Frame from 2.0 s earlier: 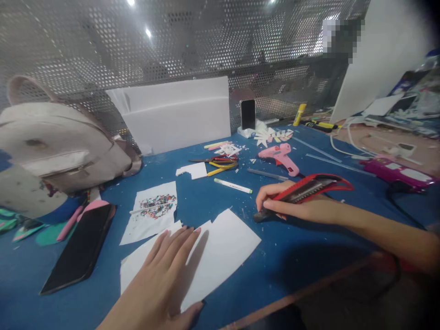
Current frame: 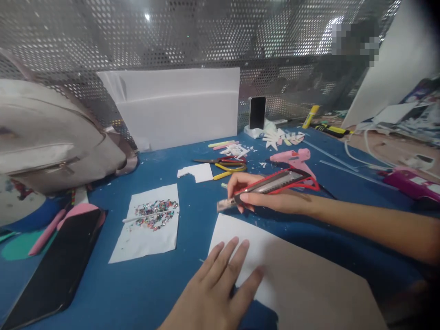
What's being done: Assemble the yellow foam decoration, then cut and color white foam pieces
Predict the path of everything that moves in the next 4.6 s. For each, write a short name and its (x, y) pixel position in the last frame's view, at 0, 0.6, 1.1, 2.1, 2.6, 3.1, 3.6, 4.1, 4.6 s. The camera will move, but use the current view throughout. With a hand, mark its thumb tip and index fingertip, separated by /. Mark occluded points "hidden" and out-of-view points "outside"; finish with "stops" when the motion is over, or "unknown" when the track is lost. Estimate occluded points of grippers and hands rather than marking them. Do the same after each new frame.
red utility knife: (268, 186) (257, 201) (258, 203) (266, 193) (272, 186) (293, 189) (308, 234) (314, 240) (315, 242)
large white foam sheet: (296, 282) (292, 276) (292, 276) (292, 276) (292, 276) (292, 276) (295, 284) (302, 291) (309, 294)
small triangular white foam piece: hidden hidden hidden hidden hidden hidden hidden (212, 235) (192, 243)
left hand: (255, 319)/(262, 269) (239, 281)/(259, 262) (229, 268)/(251, 255) (231, 272)/(251, 256) (233, 269)/(251, 255) (240, 281)/(246, 253) (227, 230)/(220, 217) (220, 239)/(214, 230) (205, 234)/(201, 231)
right hand: (237, 198)/(231, 199) (231, 226)/(221, 227) (238, 222)/(226, 221) (251, 215)/(238, 214) (260, 211)/(245, 211) (273, 213)/(256, 209) (292, 259)/(275, 267) (300, 268)/(281, 275) (305, 273)/(288, 280)

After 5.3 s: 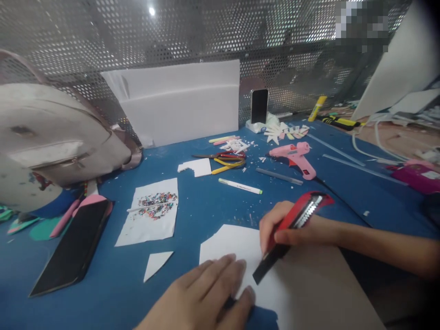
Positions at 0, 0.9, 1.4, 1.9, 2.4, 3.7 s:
red utility knife: (290, 227) (263, 227) (258, 237) (256, 265) (259, 284) (258, 204)
large white foam sheet: (292, 282) (276, 250) stops
left hand: (237, 310)/(251, 292) (256, 310)/(246, 268) (239, 305)/(251, 278) (249, 320)/(255, 282) (251, 320)/(256, 280) (243, 302)/(255, 280)
right hand: (274, 244)/(264, 252) (219, 227)/(222, 227) (219, 228)/(221, 236) (218, 241)/(224, 248) (219, 255)/(226, 261) (222, 221)/(219, 217)

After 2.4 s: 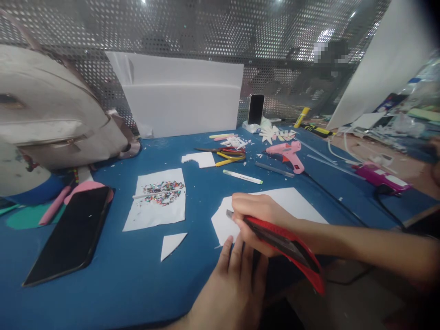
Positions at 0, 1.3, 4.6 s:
red utility knife: (280, 241) (273, 183) (270, 180)
left hand: (265, 281)/(267, 249) (257, 268)/(265, 250) unknown
right hand: (242, 225)/(250, 228) (242, 198)/(237, 197) (230, 193)/(239, 193)

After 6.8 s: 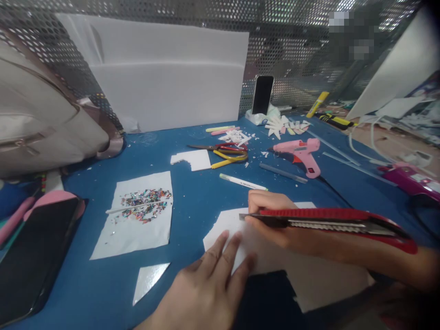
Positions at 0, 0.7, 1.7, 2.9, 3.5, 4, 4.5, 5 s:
red utility knife: (329, 223) (310, 183) (292, 175) (270, 229) (280, 240) (295, 239) (289, 190) (262, 196)
left hand: (232, 280)/(251, 257) (245, 292)/(255, 277) (238, 289)/(252, 268) (238, 295)/(251, 268) (236, 285)/(249, 268) (234, 279)/(249, 264) (236, 284)/(250, 268) (233, 259)/(226, 238)
right hand: (248, 217)/(265, 223) (242, 201)/(242, 203) (223, 194)/(227, 194) (218, 232)/(218, 230) (229, 240)/(228, 237) (243, 235)/(249, 232) (241, 216)/(247, 217) (224, 194)/(222, 192)

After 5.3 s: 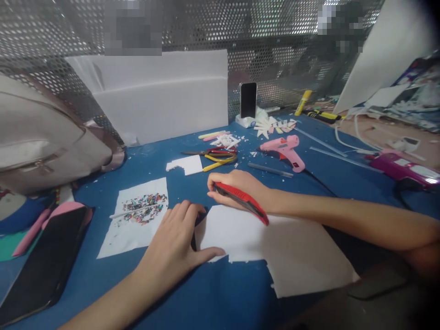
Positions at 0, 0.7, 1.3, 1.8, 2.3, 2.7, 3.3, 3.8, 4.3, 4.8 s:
red utility knife: (239, 199) (247, 215) (293, 167) (271, 201) (272, 209) (273, 211) (279, 215) (263, 210) (270, 201) (270, 201)
large white foam sheet: (274, 246) (272, 269) (271, 247) (255, 228) (255, 225) (255, 228) (255, 228) (255, 228) (255, 228) (271, 247)
left hand: (224, 251)/(206, 218) (217, 224)/(209, 230) (213, 222)/(215, 223) (196, 242)/(211, 230) (209, 247)/(214, 234) (210, 244)/(216, 233) (208, 248)/(215, 236) (207, 251)/(217, 236) (214, 263)/(219, 243) (204, 263)/(221, 247)
right hand: (211, 196)/(215, 195) (214, 207)/(216, 205) (218, 182)/(216, 190) (221, 208)/(223, 211) (223, 214)/(224, 221) (220, 216)/(224, 221) (220, 219)/(226, 223) (216, 210)/(209, 203) (219, 205)/(219, 197) (231, 195)/(225, 190)

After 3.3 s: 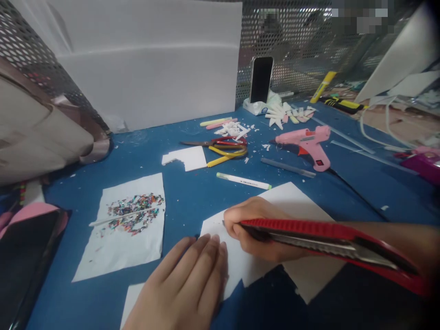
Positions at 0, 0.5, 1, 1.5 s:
red utility knife: (327, 241) (301, 231) (311, 218) (301, 213)
large white foam sheet: (278, 246) (278, 246) (278, 246) (303, 274)
left hand: (220, 275)/(228, 255) (219, 278)/(230, 255) (231, 301)/(234, 266) (217, 303)/(237, 273)
right hand: (236, 236)/(244, 242) (231, 224)/(221, 215) (234, 217)/(235, 207) (247, 201)/(239, 195)

